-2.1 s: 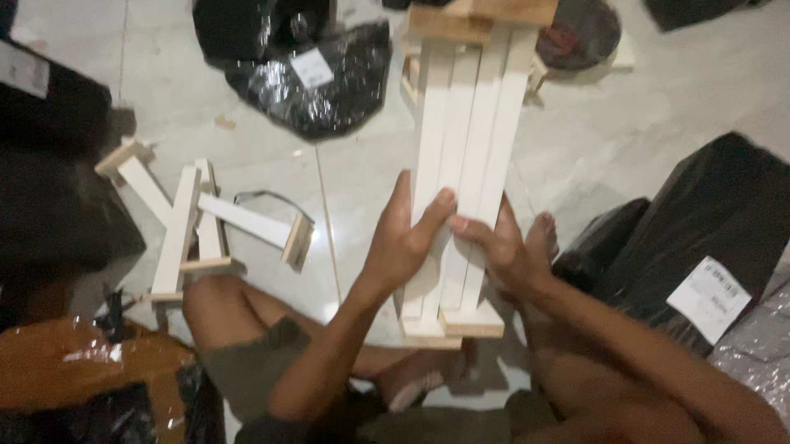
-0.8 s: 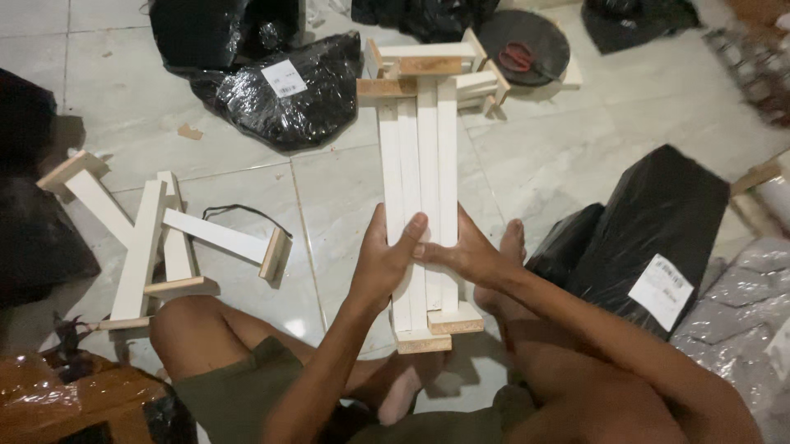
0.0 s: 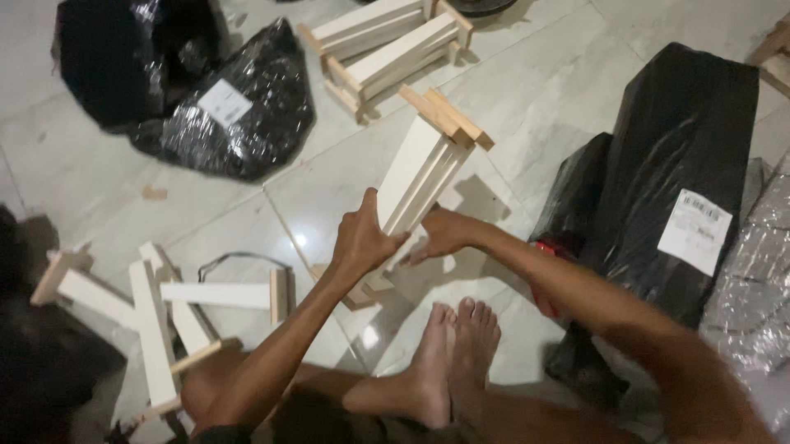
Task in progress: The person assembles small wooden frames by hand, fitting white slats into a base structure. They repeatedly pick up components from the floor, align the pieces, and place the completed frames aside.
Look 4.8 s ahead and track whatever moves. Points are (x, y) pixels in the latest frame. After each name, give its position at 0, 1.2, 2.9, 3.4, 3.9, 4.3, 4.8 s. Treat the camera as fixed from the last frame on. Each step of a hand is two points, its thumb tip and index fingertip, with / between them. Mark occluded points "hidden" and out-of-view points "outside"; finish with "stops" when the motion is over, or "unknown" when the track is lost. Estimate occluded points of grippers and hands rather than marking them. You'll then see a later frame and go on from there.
bundle of white wooden legs: (407, 191) (433, 90) stops
white tapered leg with wooden base: (153, 335) (153, 335) hidden (345, 248) (303, 208) (289, 220) (339, 251)
white tapered leg with wooden base: (180, 302) (180, 302) hidden (351, 238) stops
white tapered leg with wooden base: (220, 295) (220, 295) (377, 257) (401, 251) (481, 161) (430, 196) (411, 211)
left hand: (410, 233)/(382, 205) (389, 123)/(371, 89) unknown
right hand: (392, 266)/(396, 211) (420, 215)/(426, 194) (378, 268)/(389, 225) (401, 210)/(395, 213) (381, 169)/(403, 107) (392, 218)/(356, 175) (375, 247)/(351, 213)

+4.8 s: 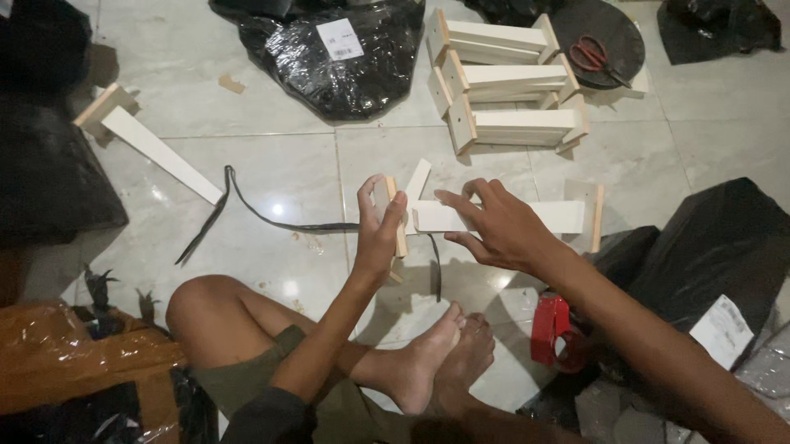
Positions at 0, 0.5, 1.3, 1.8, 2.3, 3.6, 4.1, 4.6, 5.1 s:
white tapered leg with wooden base: (426, 222) (460, 240) (458, 244) (430, 218) (345, 183) (416, 234) (406, 225) (431, 230) (431, 247)
white tapered leg with wooden base: (409, 203) (409, 203) (409, 203) (409, 203) (408, 216) (451, 221) (485, 228) (463, 242) (459, 251)
white tapered leg with wooden base: (504, 217) (496, 228) (442, 210) (416, 201) (316, 171) (403, 210) (394, 202) (416, 210) (412, 217)
left hand: (399, 195)/(378, 177) (400, 204)/(374, 189) (467, 262)/(444, 216) (434, 221)/(427, 198) (326, 170)/(348, 182) (427, 247)/(430, 201) (414, 238)/(427, 223) (446, 248)/(450, 206) (449, 259)/(456, 216)
right hand: (447, 236)/(438, 196) (446, 252)/(451, 212) (415, 191)/(427, 195) (398, 174)/(411, 182) (410, 256)/(387, 230) (460, 147)/(465, 149) (530, 127)/(453, 138) (488, 146)/(469, 168) (479, 157)/(451, 163)

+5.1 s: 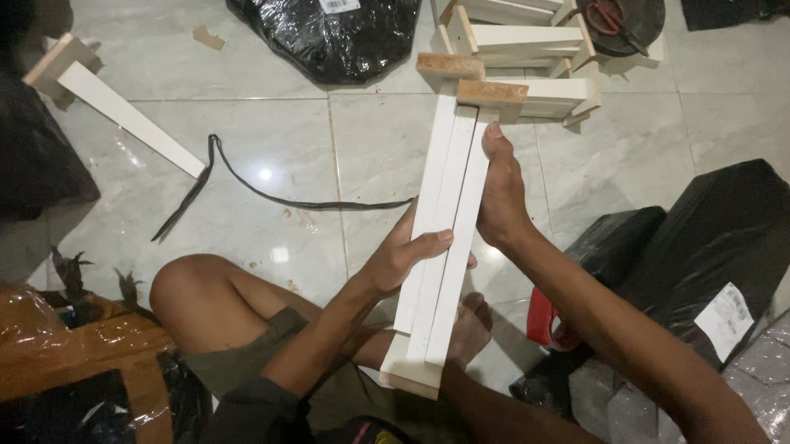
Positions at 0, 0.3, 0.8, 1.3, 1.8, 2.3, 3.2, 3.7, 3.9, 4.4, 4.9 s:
white tapered leg with wooden base: (128, 118) (128, 118) (128, 118) (128, 118) (128, 118) (128, 118) (126, 123) (196, 95) (363, 179) (624, 171) (709, 159)
white tapered leg with wooden base: (442, 241) (441, 245) (435, 235) (375, 182) (396, 187) (458, 226) (507, 177) (519, 147) (514, 144) (481, 187) (486, 192)
white tapered leg with wooden base: (464, 234) (462, 236) (455, 227) (378, 168) (386, 177) (493, 207) (576, 159) (672, 138) (667, 136) (644, 153) (670, 159)
white tapered leg with wooden base: (425, 212) (426, 216) (419, 207) (352, 171) (371, 173) (459, 188) (515, 184) (527, 162) (524, 155) (465, 160) (471, 182)
left hand: (457, 249)/(464, 199) (455, 241)/(460, 194) (453, 231)/(434, 189) (398, 178)/(386, 161) (421, 205)/(394, 171) (464, 254)/(434, 206) (165, 144)/(132, 157) (161, 166)/(134, 123) (240, 186)/(260, 160) (429, 156)/(429, 170) (478, 104)/(498, 108)
right hand: (492, 133)/(458, 137) (490, 137)/(459, 140) (459, 150)/(437, 132) (419, 285)/(414, 189) (428, 294)/(417, 196) (442, 215)/(448, 178) (526, 139)/(495, 141) (544, 118)/(512, 120) (537, 112)/(504, 116) (471, 144)/(451, 138) (462, 144)/(445, 127)

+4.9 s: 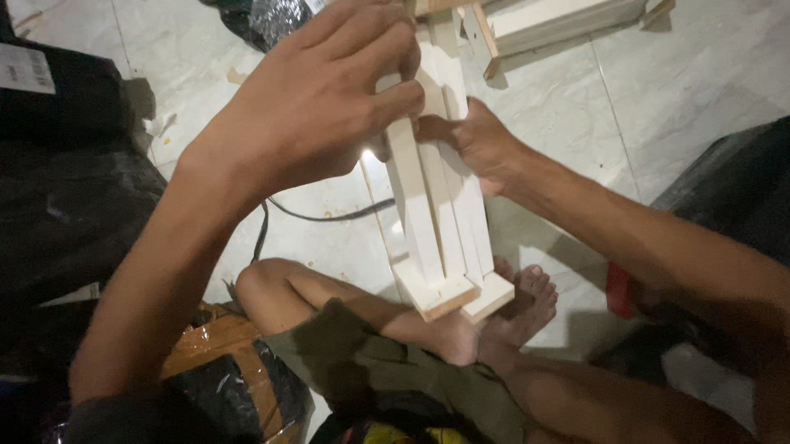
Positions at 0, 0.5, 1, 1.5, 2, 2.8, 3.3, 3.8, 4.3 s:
white tapered leg with wooden base: (410, 191) (404, 180) (391, 169) (373, 183) (382, 188) (442, 239) (423, 242) (428, 232) (418, 236)
white tapered leg with wooden base: (454, 173) (459, 187) (458, 174) (450, 183) (449, 193) (465, 257) (477, 261) (465, 250) (465, 244)
white tapered leg with wooden base: (470, 160) (472, 166) (473, 158) (463, 167) (465, 179) (488, 246) (495, 245) (482, 234) (482, 224)
white tapered leg with wooden base: (434, 166) (439, 167) (440, 153) (430, 164) (424, 174) (448, 243) (447, 243) (434, 234) (424, 235)
left hand: (381, 100)/(396, 101) (383, 133)/(422, 81) (396, 141)/(349, 42) (381, 137)/(377, 101) (449, 188)/(392, 131) (476, 260)/(437, 222) (478, 252)/(439, 211) (465, 244)/(425, 205) (444, 254)/(418, 214)
right hand: (405, 133)/(399, 114) (418, 107)/(403, 116) (422, 126)/(408, 117) (408, 137)/(399, 115) (402, 133)/(406, 136) (414, 203)/(446, 205) (424, 195)/(444, 214) (419, 188)/(441, 197) (428, 179)/(465, 186)

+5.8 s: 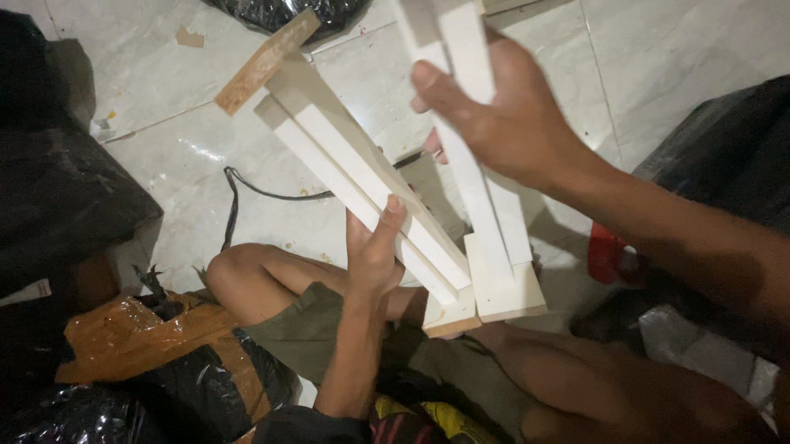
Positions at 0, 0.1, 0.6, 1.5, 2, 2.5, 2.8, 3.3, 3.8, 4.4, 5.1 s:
white tapered leg with wooden base: (358, 203) (359, 204) (348, 183) (424, 235) (433, 240) (392, 166) (405, 175) (407, 183) (396, 198) (403, 199) (397, 205)
white tapered leg with wooden base: (467, 179) (453, 176) (426, 171) (466, 216) (474, 221) (397, 191) (409, 197) (418, 197) (407, 204) (415, 205) (409, 211)
white tapered leg with wooden base: (491, 130) (470, 132) (446, 119) (489, 197) (508, 192) (505, 165) (465, 180) (440, 174) (405, 182) stops
white tapered leg with wooden base: (373, 179) (374, 179) (368, 157) (439, 213) (450, 215) (400, 164) (413, 176) (413, 185) (404, 194) (411, 194) (406, 200)
left hand: (394, 200)/(383, 173) (387, 194)/(386, 169) (397, 185)/(379, 145) (479, 218)/(434, 182) (481, 209)/(459, 191) (417, 179)/(386, 163) (420, 179)/(391, 163) (409, 153)/(392, 161) (382, 139)/(386, 154) (411, 169)/(395, 172) (384, 272)/(363, 242)
right hand: (418, 67)/(423, 81) (399, 77)/(415, 89) (366, 71)/(393, 78) (453, 115)/(442, 141) (445, 145)/(446, 158) (465, 110)/(482, 120) (436, 142)/(462, 146) (439, 138)/(417, 146) (413, 140)/(417, 150) (412, 159)/(434, 175) (413, 174)/(393, 171)

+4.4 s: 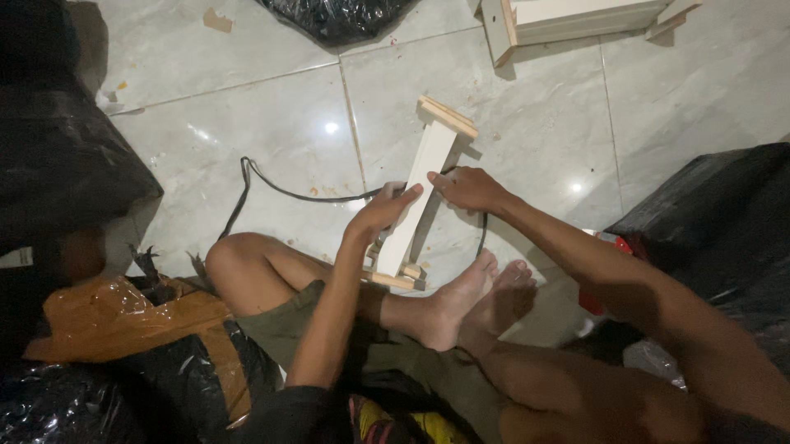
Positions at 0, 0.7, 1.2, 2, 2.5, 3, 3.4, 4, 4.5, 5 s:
white tapered leg with wooden base: (421, 220) (416, 225) (422, 217) (417, 226) (421, 221) (417, 221) (425, 212) (422, 206) (433, 193) (432, 187)
white tapered leg with wooden base: (416, 197) (414, 198) (378, 118) (407, 202) (415, 196) (412, 194) (414, 186) (407, 187) (388, 193) (380, 200)
white tapered leg with wooden base: (418, 208) (414, 214) (419, 202) (413, 214) (419, 209) (415, 208) (422, 196) (417, 194) (418, 188) (418, 187)
left hand: (423, 185)/(403, 184) (383, 282)/(365, 250) (375, 280)/(372, 257) (376, 283)/(370, 264) (380, 280)/(370, 264) (380, 285)/(370, 262) (440, 229)/(394, 195) (419, 213)/(393, 191) (404, 186)/(408, 192) (391, 212)/(412, 212)
right hand: (426, 176)/(441, 193) (423, 189)/(405, 184) (409, 137)/(379, 105) (390, 211)/(398, 203) (402, 204)/(400, 203) (397, 210)/(393, 207) (469, 89)/(458, 74) (418, 235)/(410, 222) (399, 242)/(439, 206) (413, 257)/(453, 209)

